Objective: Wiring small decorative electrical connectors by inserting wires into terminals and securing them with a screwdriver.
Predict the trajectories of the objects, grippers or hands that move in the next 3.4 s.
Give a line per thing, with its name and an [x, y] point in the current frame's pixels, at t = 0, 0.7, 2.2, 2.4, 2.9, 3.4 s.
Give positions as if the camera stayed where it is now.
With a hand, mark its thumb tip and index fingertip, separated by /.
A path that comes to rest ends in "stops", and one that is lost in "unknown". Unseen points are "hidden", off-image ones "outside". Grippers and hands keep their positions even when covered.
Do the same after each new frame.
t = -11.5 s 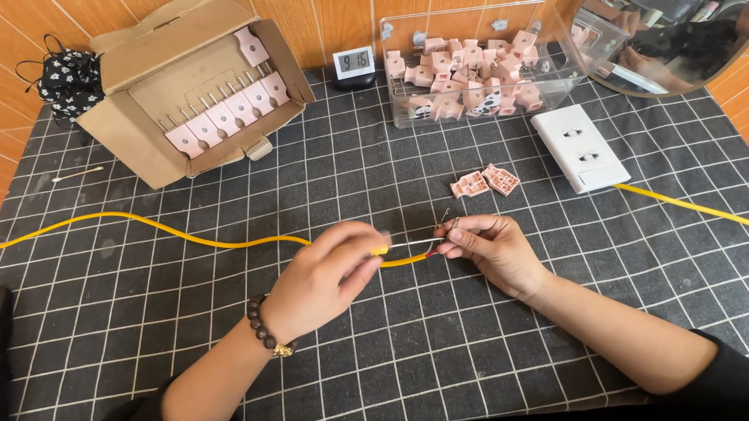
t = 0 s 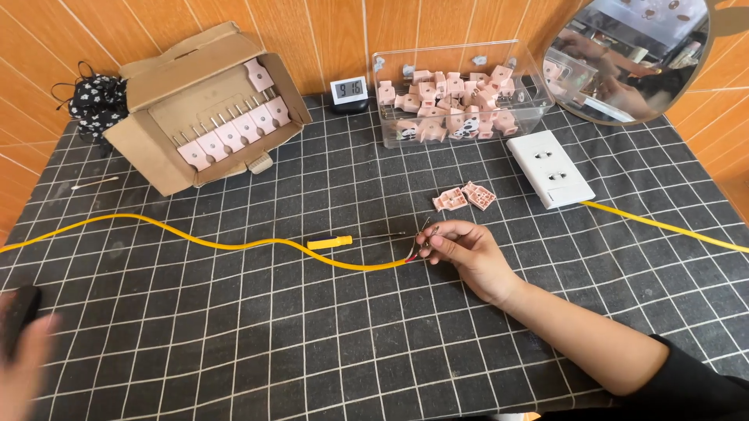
yellow cable with metal plug pins: [255, 244] [252, 252] stops
pink plug housing half: [479, 195] [479, 195] [446, 225] [439, 232] [439, 235] [440, 220]
right hand: [434, 241]/[427, 236] [448, 218]/[436, 210] [434, 237]/[442, 226] [428, 246]/[439, 259] [429, 245]/[423, 241] [449, 219]/[438, 214]

